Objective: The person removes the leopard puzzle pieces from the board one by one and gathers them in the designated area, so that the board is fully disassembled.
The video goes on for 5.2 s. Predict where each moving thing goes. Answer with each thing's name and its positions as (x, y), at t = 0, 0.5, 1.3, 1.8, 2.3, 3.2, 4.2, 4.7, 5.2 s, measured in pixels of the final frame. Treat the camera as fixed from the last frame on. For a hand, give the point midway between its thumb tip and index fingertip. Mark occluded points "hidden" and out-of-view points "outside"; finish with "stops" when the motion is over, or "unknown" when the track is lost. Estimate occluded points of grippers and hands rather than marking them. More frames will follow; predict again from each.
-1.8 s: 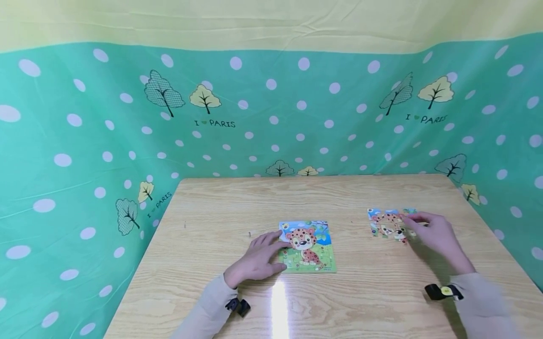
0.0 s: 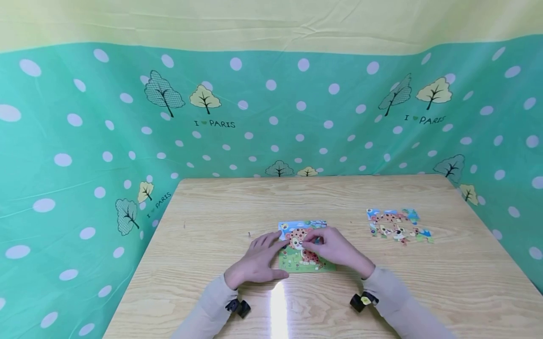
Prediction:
green grass corner puzzle piece: (289, 263) (289, 263) (288, 262) (288, 262) (289, 262) (291, 255) (322, 242) (344, 240) (356, 240)
left hand: (286, 259) (286, 258) (286, 258) (286, 258) (286, 258) (286, 257) (291, 253) (298, 263) (298, 263)
right hand: (300, 248) (286, 255) (283, 257) (281, 252) (280, 254) (291, 246) (320, 232) (342, 229) (354, 228)

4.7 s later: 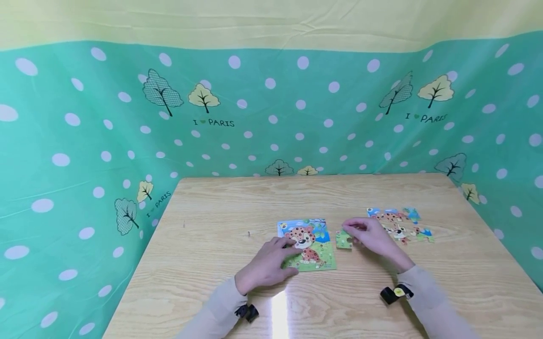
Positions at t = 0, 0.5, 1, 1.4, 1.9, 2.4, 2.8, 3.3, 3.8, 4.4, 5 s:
green grass corner puzzle piece: (344, 240) (356, 240) (362, 243) (371, 244) (382, 247) (384, 249) (383, 250) hidden hidden (384, 250) (384, 250)
right hand: (342, 228) (354, 228) (360, 230) (369, 231) (379, 237) (380, 238) (376, 235) (353, 243) (332, 250) (312, 254) (306, 260)

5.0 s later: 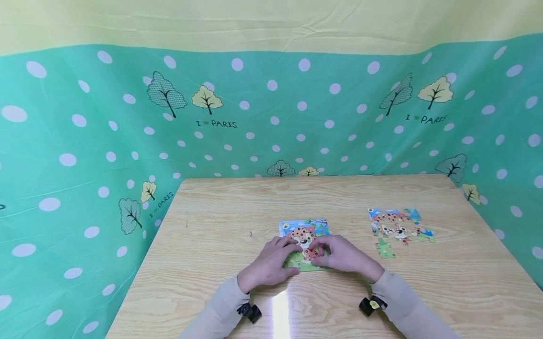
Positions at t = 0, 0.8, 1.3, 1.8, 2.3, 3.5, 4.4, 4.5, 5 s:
leopard body puzzle piece: (309, 259) (309, 259) (309, 259) (312, 258) (313, 256) (351, 248) (384, 240) (387, 239) (405, 241)
right hand: (307, 259) (307, 262) (307, 263) (310, 255) (316, 251) (354, 243) (386, 235) (389, 235) (410, 233)

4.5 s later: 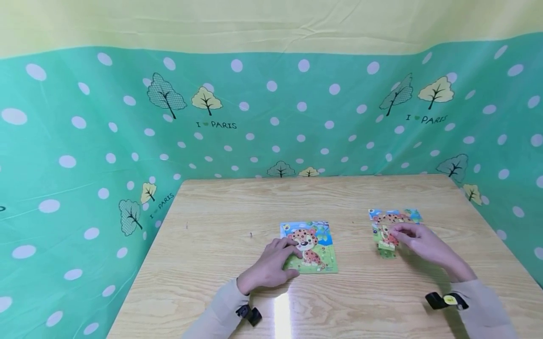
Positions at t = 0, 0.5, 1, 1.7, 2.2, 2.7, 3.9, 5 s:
leopard body puzzle piece: (388, 240) (406, 241) (409, 249) stops
right hand: (390, 235) (411, 234) (412, 242) (413, 244) (402, 240) (372, 242) (332, 250) (319, 258)

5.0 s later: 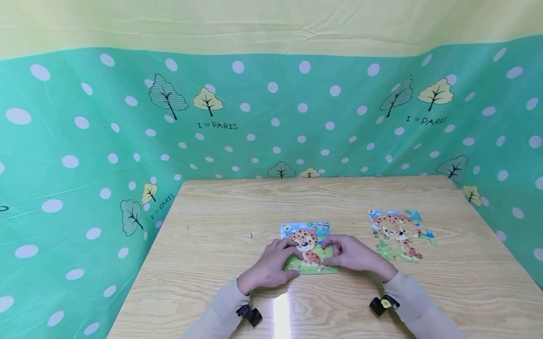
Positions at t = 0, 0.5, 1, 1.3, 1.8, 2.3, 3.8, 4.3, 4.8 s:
leopard tail corner puzzle piece: (327, 264) (328, 263) (328, 262) (327, 262) (325, 260) (332, 256) (371, 249) (385, 248) (403, 248)
left hand: (298, 269) (298, 269) (298, 270) (298, 270) (299, 270) (299, 269) (292, 259) stops
right hand: (320, 258) (319, 258) (321, 253) (321, 252) (322, 250) (330, 244) (368, 237) (382, 235) (401, 234)

